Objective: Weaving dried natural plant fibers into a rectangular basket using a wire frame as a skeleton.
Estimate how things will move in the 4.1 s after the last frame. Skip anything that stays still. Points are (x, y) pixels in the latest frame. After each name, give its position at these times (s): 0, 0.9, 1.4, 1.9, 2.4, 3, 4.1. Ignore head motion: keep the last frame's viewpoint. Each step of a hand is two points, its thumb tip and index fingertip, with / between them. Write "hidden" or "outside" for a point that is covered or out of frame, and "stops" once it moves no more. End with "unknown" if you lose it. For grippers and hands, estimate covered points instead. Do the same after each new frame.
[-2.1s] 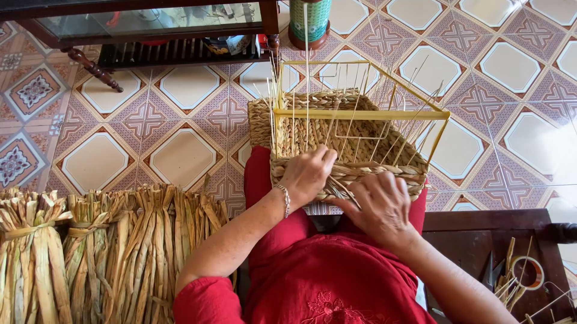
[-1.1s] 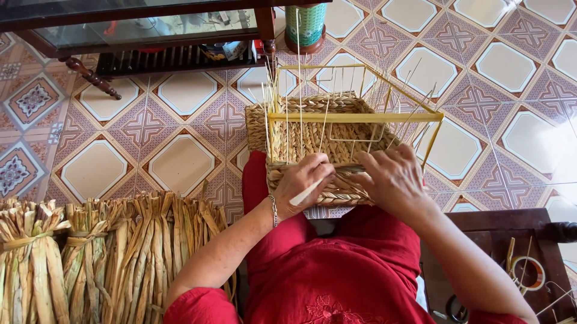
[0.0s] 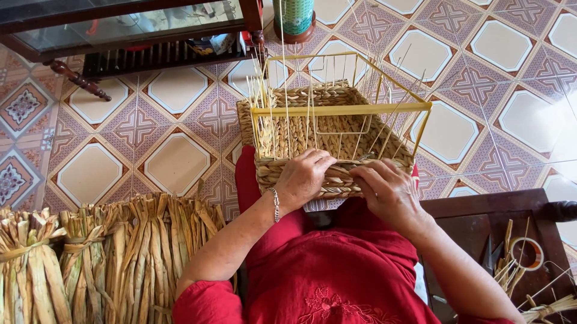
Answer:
short brown plant fiber strand: (347, 165) (349, 184) (352, 188) (343, 171) (357, 184) (353, 177) (342, 197)
left hand: (322, 167)/(333, 159) (323, 159)/(329, 154) (323, 157)/(327, 153) (330, 160)/(330, 164) (333, 158)/(329, 164) (335, 157)/(328, 160) (330, 162)/(330, 155)
right hand: (355, 179)/(354, 171) (340, 151)/(336, 149) (349, 158)/(346, 152) (351, 155)/(354, 144) (378, 163)/(392, 146) (350, 182)/(365, 153) (348, 169)/(358, 170)

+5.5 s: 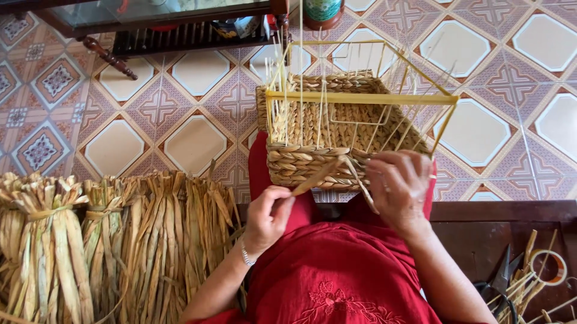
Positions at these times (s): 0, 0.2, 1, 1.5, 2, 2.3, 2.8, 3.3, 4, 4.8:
dried plant fiber strand: (316, 177) (361, 175) (413, 163) (421, 168) (426, 196) (448, 202) hidden hidden hidden hidden
short brown plant fiber strand: (359, 183) (361, 185) (341, 196) hidden hidden hidden hidden hidden hidden hidden
left hand: (292, 198)/(287, 195) (330, 200)/(329, 192) (341, 176)/(347, 167) (349, 155)/(358, 145) (355, 151)/(354, 146) (362, 155)/(363, 146) (358, 162)/(357, 159) (361, 146)/(369, 112) (212, 201)/(201, 209) (237, 200)/(238, 202)
right hand: (369, 167)/(371, 163) (367, 172)/(361, 165) (374, 161)/(381, 155) (377, 156)/(378, 147) (371, 155)/(370, 141) (368, 168)/(367, 161) (364, 164)/(375, 151) (380, 159)/(386, 156) (363, 165)/(365, 154) (367, 169)/(370, 155)

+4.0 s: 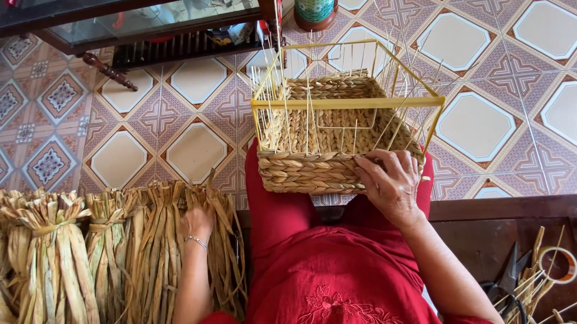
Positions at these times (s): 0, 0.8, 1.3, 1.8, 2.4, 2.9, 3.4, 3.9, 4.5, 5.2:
dried plant fiber strand: hidden hidden (390, 195) (390, 195) (390, 195) (386, 193) (388, 188) (390, 183) (475, 155) hidden
dried plant fiber strand: hidden (229, 178) (348, 205) (388, 204) (376, 220) (378, 160) (424, 173) (414, 171) (390, 181) (390, 194)
left hand: (212, 208)/(202, 216) (233, 209)/(233, 210) (335, 229)/(334, 222) (320, 202)/(318, 200) (368, 229)/(368, 210) (349, 159)/(347, 156) (347, 165)/(346, 166) (354, 139)/(362, 132) (367, 174)/(364, 163) (358, 154)/(355, 154)
right hand: (356, 169)/(357, 158) (360, 173)/(362, 159) (359, 183)/(347, 175) (489, 170)/(541, 158) (399, 233)/(386, 220) (386, 168)/(389, 159) (358, 163)/(367, 161) (372, 192)/(382, 180) (405, 149)/(404, 142) (379, 159)/(393, 153)

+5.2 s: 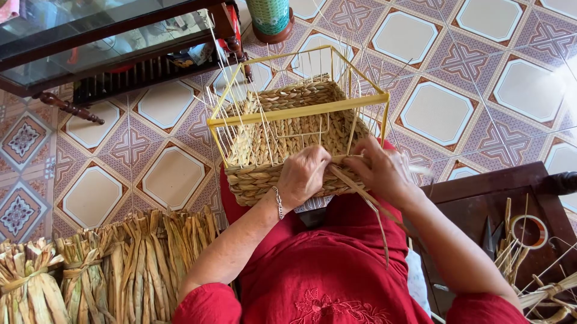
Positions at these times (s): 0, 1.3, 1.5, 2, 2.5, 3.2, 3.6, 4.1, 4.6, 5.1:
dried plant fiber strand: (362, 193) (374, 187) (377, 196) (379, 200) (374, 198) hidden hidden hidden (358, 187) (373, 198)
long tan plant fiber strand: hidden hidden hidden hidden hidden hidden hidden hidden (282, 211) (420, 224)
left hand: (327, 158)/(324, 159) (340, 166)/(349, 160) (357, 172)/(345, 162) (343, 168)/(347, 158) (337, 166)/(336, 158) (339, 150)/(336, 143) (224, 178)/(227, 173) (180, 259)/(184, 265) (267, 227)/(267, 223) (332, 175)/(329, 161)
right hand: (346, 161)/(359, 154) (358, 155)/(359, 153) (357, 159)/(359, 160) (351, 157)/(360, 157) (347, 162)/(353, 160) (343, 167)/(345, 158) (346, 162)/(354, 163) (348, 161)/(354, 159) (344, 183)/(347, 172) (519, 147)/(517, 145)

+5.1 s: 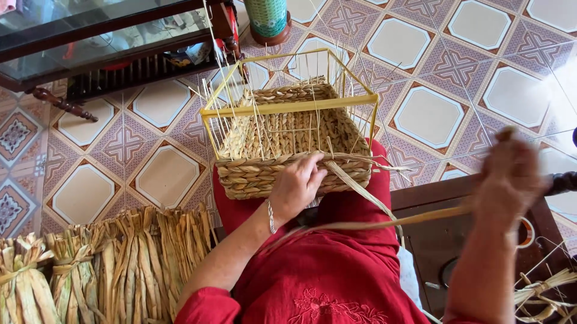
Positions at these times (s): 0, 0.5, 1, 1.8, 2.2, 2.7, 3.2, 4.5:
dried plant fiber strand: (365, 193) (346, 181) (344, 179) hidden hidden hidden hidden hidden
long tan plant fiber strand: (410, 219) (402, 173) (402, 173) (372, 161) (384, 169) (373, 172) (378, 172) (386, 100)
left hand: (325, 171)/(322, 157) (328, 169)/(324, 169) (334, 149)/(331, 143) (337, 159)/(351, 147) (356, 151)/(349, 144) (349, 151)/(345, 151) (346, 149)/(358, 136) (352, 148)/(355, 143)
right hand: (504, 143)/(503, 140) (348, 163)/(354, 160) (348, 165)/(354, 159) (383, 141)/(375, 135) (382, 139)/(383, 137) (364, 157)/(377, 162) (379, 177)/(381, 161) (363, 138)/(354, 118)

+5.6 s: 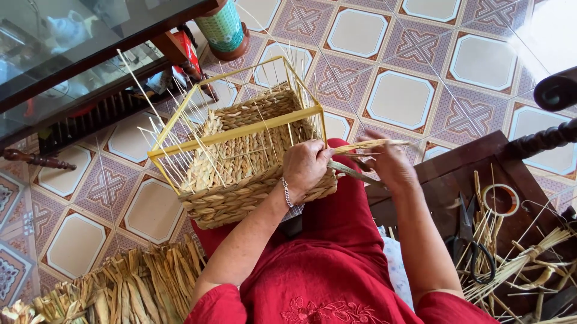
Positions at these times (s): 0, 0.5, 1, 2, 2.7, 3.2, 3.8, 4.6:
long tan plant fiber strand: (370, 144) (382, 137) (344, 199) (372, 207) (370, 190) (357, 190) (350, 155) (340, 163)
left hand: (334, 148)/(325, 155) (329, 157)/(320, 149) (328, 173)/(329, 165) (325, 191)/(340, 174) (313, 170)/(309, 141) (277, 220)/(275, 209) (296, 180)/(295, 176) (310, 185)/(314, 172)
right hand: (409, 135)/(381, 126) (361, 143)/(360, 139) (345, 206)/(339, 206) (328, 145)/(328, 138) (336, 147)/(328, 141) (328, 173)/(323, 164) (326, 161)/(322, 152) (321, 162)/(317, 160)

